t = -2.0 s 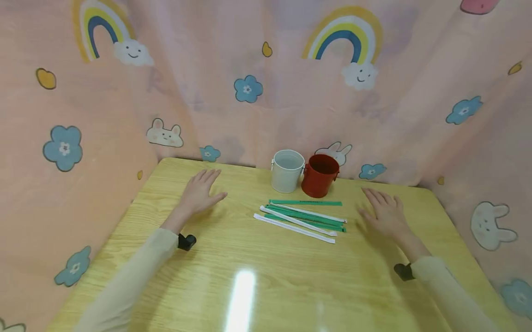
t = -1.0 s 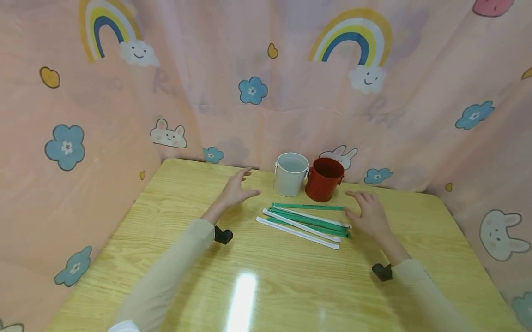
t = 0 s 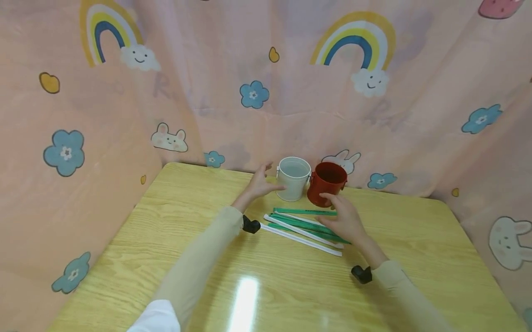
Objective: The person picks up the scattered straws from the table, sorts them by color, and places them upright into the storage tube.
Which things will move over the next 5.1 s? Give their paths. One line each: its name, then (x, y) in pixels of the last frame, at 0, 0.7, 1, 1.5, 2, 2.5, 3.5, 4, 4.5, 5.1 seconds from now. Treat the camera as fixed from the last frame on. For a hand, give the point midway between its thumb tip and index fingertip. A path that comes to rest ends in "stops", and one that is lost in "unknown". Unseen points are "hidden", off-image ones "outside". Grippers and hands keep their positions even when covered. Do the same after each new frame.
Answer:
white paper-wrapped straw: (303, 231) (303, 231) (303, 231) (300, 231) (301, 232) (302, 233) (316, 224) (316, 213) (315, 197) (313, 174)
right hand: (325, 205) (310, 220) (306, 222) (303, 227) (302, 227) (303, 229) (315, 221) (318, 209) (317, 194) (318, 171)

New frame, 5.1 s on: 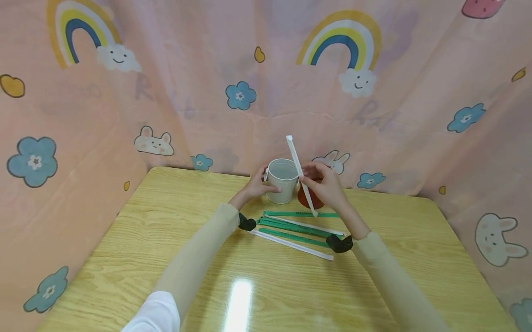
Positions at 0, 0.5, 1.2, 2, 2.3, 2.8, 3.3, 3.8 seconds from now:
white paper-wrapped straw: (302, 176) (303, 154) (306, 151) (299, 167) stops
right hand: (307, 173) (309, 152) (315, 148) (310, 163) (307, 166) (306, 166) (308, 169) (306, 176)

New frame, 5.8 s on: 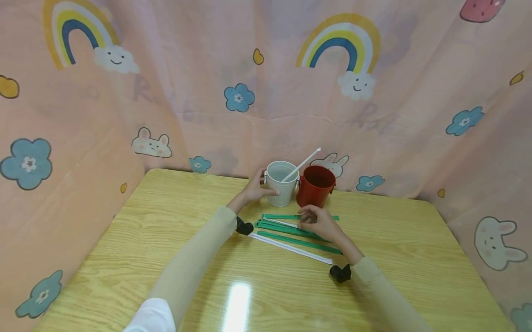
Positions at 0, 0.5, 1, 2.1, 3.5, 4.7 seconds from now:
white paper-wrapped straw: (300, 228) (301, 227) (300, 228) (301, 227) (310, 218) (308, 182)
right hand: (305, 218) (303, 222) (303, 223) (301, 225) (311, 215) (313, 178)

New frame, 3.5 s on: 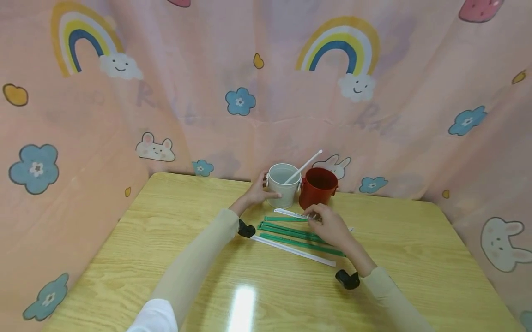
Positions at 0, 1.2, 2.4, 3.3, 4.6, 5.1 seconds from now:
white paper-wrapped straw: (313, 219) (309, 183) (322, 155) (308, 168) (302, 172) (302, 172)
right hand: (313, 217) (315, 180) (329, 154) (319, 165) (309, 174) (305, 189)

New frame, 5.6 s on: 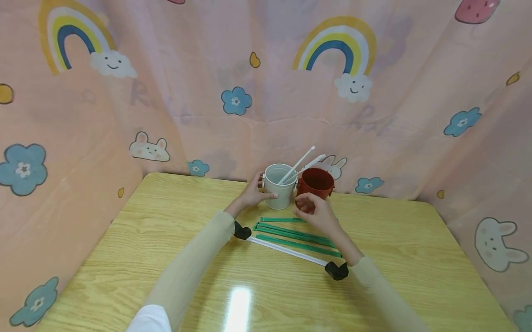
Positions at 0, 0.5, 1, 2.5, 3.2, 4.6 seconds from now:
white paper-wrapped straw: (288, 251) (288, 251) (288, 251) (296, 253) (293, 252) (303, 194)
right hand: (302, 206) (302, 217) (296, 231) (298, 248) (297, 251) (307, 191)

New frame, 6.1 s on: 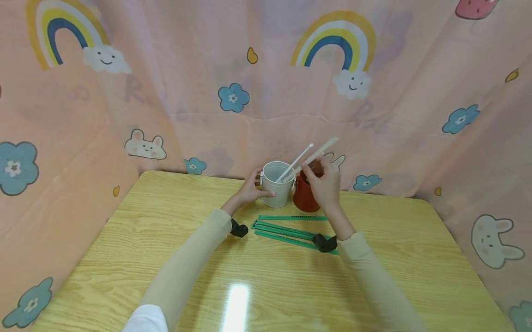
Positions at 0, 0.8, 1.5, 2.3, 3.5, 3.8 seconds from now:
white paper-wrapped straw: (307, 162) (301, 165) (297, 170) (291, 164) stops
left hand: (278, 180) (278, 181) (277, 181) (273, 189) (293, 213) (297, 212)
right hand: (311, 163) (308, 165) (312, 161) (313, 168) (326, 177) (324, 179)

